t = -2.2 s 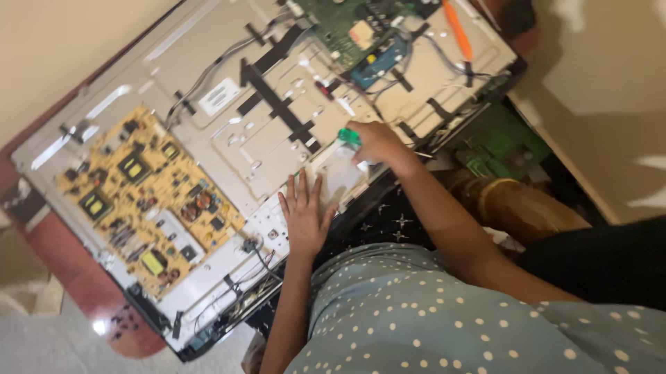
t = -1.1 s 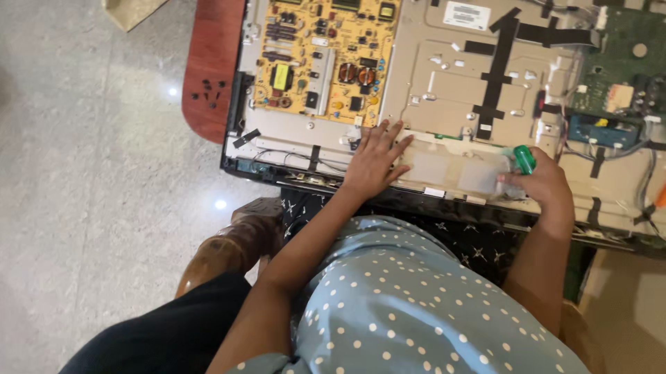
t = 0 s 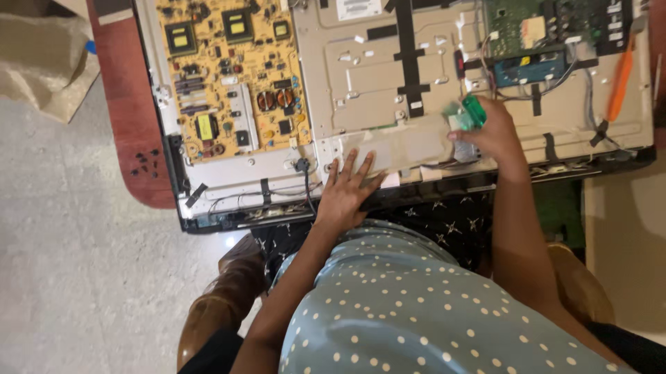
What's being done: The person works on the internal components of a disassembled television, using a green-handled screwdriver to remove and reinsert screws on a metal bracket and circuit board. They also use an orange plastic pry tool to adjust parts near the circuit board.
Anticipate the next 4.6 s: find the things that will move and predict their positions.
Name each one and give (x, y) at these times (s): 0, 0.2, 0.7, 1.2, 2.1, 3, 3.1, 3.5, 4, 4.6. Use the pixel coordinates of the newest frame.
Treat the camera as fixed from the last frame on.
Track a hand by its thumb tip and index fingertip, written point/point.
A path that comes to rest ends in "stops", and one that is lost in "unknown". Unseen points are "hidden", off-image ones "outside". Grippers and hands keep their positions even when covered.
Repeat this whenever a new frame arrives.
green-handled screwdriver: (475, 110) (465, 100) (452, 110) (458, 111) (463, 110) (464, 109) (463, 109) (450, 123) (468, 117) (469, 119)
left hand: (359, 214)/(385, 172) (362, 211)/(385, 170) (362, 192)/(356, 155) (148, 189)/(125, 180) (154, 149)/(141, 142) (183, 163)/(153, 153) (225, 150)/(198, 140) (374, 170)/(370, 138) (376, 177)/(375, 146) (372, 177)/(356, 138)
right hand: (450, 136)/(462, 101) (448, 128)/(455, 91) (445, 135)/(437, 105) (451, 141)/(444, 104) (455, 139)/(447, 101) (454, 138)/(447, 101) (453, 136)/(446, 100) (449, 147)/(439, 111) (452, 134)/(463, 108) (453, 134)/(466, 111)

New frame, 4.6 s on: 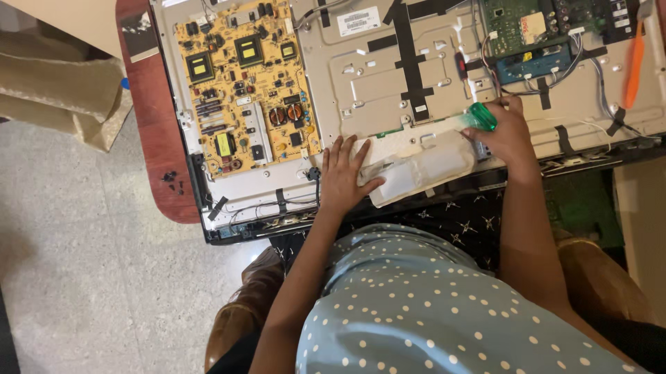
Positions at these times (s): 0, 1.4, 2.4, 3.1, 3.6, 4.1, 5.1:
green-handled screwdriver: (483, 117) (418, 69) (460, 67) (469, 60) (469, 61) (468, 62) (489, 62)
left hand: (384, 180)/(367, 141) (353, 114)/(341, 86) (353, 116)/(340, 86) (351, 111)/(339, 80) (331, 115)/(317, 88) (211, 197)/(210, 188) (310, 121)/(336, 103)
right hand: (466, 134)/(479, 110) (436, 81)/(418, 42) (466, 81)/(460, 62) (473, 71)/(468, 56) (474, 74)/(482, 62) (471, 73)/(465, 53) (488, 70)/(491, 59)

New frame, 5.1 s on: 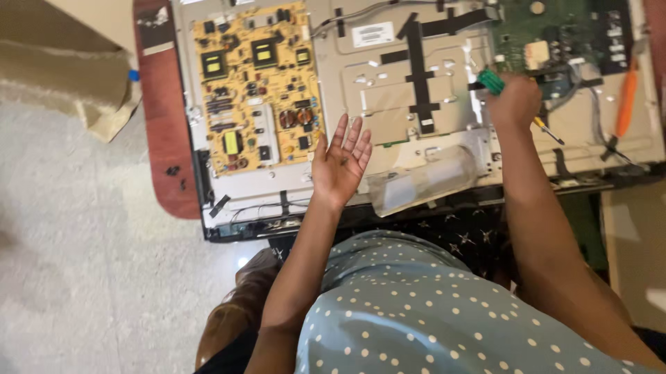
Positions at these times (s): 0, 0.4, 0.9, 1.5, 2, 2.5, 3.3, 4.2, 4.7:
green-handled screwdriver: (493, 83) (498, 89) (385, 155) (442, 114) (426, 113) (421, 112) (423, 113) (468, 80) (469, 97)
small black screw: (342, 162) (363, 158) (363, 159) hidden hidden hidden hidden (409, 131) (412, 130)
left hand: (320, 131)/(346, 115) (328, 125)/(368, 101) (334, 125)/(370, 103) (407, 177)/(410, 146) (407, 175)/(412, 150) (407, 178)/(414, 153) (407, 131)/(408, 125) (408, 132)/(407, 124) (408, 133)/(411, 130)
right hand: (492, 92)/(496, 81) (477, 97)/(483, 87) (376, 166)/(368, 151) (426, 130)/(440, 119) (416, 133)/(432, 124) (414, 132)/(427, 121) (414, 133)/(426, 123) (452, 88)/(457, 88) (452, 100)/(458, 95)

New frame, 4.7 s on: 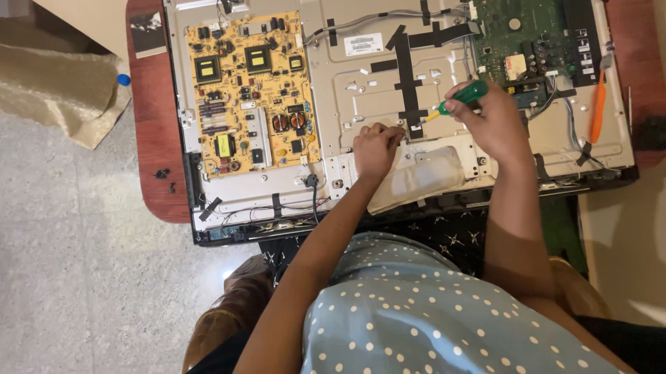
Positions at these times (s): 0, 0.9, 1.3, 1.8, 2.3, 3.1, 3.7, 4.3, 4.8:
green-handled screwdriver: (460, 100) (444, 104) (442, 106) (443, 105) (431, 109) (424, 110) (437, 109) (429, 113) (425, 107)
left hand: (400, 136)/(403, 134) (401, 136)/(403, 133) (401, 136)/(403, 131) (401, 136)/(403, 132) (401, 137)/(402, 132) (409, 130)/(410, 110) (419, 123)/(414, 110) (423, 124)/(419, 106) (427, 119)/(419, 99)
right hand: (444, 103)/(449, 98) (430, 111)/(433, 108) (430, 115)/(434, 108) (429, 114)/(433, 107) (420, 121)/(425, 105) (414, 126)/(417, 102) (421, 121)/(427, 101) (425, 120)/(420, 96) (425, 116)/(426, 93)

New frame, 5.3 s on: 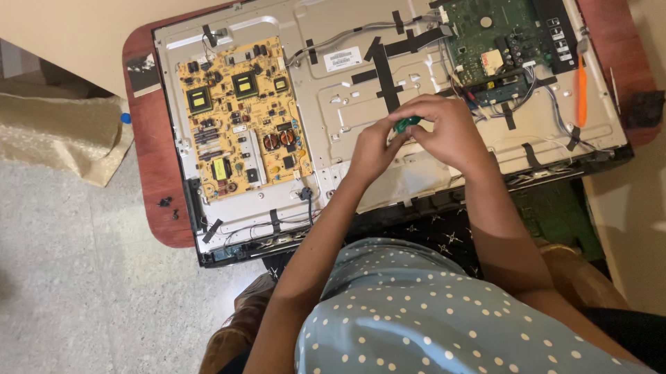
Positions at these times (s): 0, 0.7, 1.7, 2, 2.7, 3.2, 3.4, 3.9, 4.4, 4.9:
green-handled screwdriver: (405, 124) (404, 112) (408, 113) (399, 117) (466, 103) (406, 143) (409, 140) (431, 122) (439, 118) (445, 112)
left hand: (410, 134)/(403, 117) (389, 147)/(389, 132) (388, 141)/(388, 136) (388, 142)/(389, 136) (386, 137)/(382, 135) (388, 137)/(382, 136) (387, 137)/(382, 135) (388, 140)/(388, 138) stops
right hand: (408, 130)/(393, 116) (395, 123)/(394, 104) (400, 118)/(406, 98) (396, 121)/(393, 103) (459, 89)/(475, 62) (404, 153)/(407, 136) (400, 149)/(403, 135) (410, 125)/(411, 119) (420, 122)/(421, 116) (427, 114)/(428, 108)

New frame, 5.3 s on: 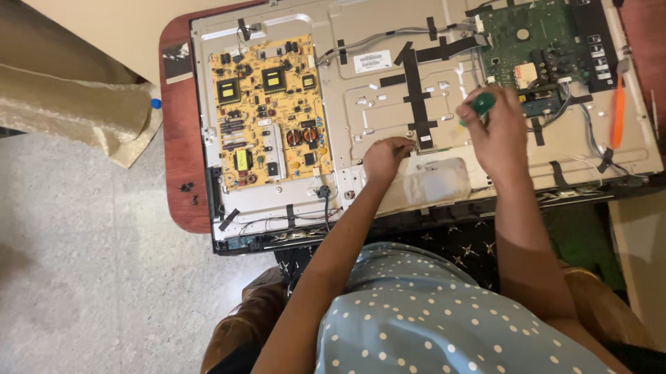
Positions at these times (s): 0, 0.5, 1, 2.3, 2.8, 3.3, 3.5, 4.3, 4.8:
green-handled screwdriver: (479, 107) (452, 120) (447, 121) (433, 122) (432, 124) (433, 123) (432, 126) (429, 128) (469, 107)
small black screw: (412, 149) (414, 146) (414, 148) (413, 146) (412, 145) (412, 146) (412, 146) (412, 144) (404, 127)
left hand: (412, 147)/(412, 144) (411, 147)/(413, 143) (412, 148)/(412, 144) (407, 149)/(414, 142) (408, 148)/(414, 141) (410, 148)/(413, 143) (409, 148)/(414, 142) (411, 149)/(415, 143) (395, 134)/(397, 130)
right hand: (458, 106)/(473, 103) (439, 117)/(446, 116) (433, 123)/(449, 105) (428, 120)/(428, 107) (423, 122)/(426, 109) (432, 121)/(431, 107) (429, 128)/(428, 114) (426, 127)/(420, 112) (480, 105)/(492, 87)

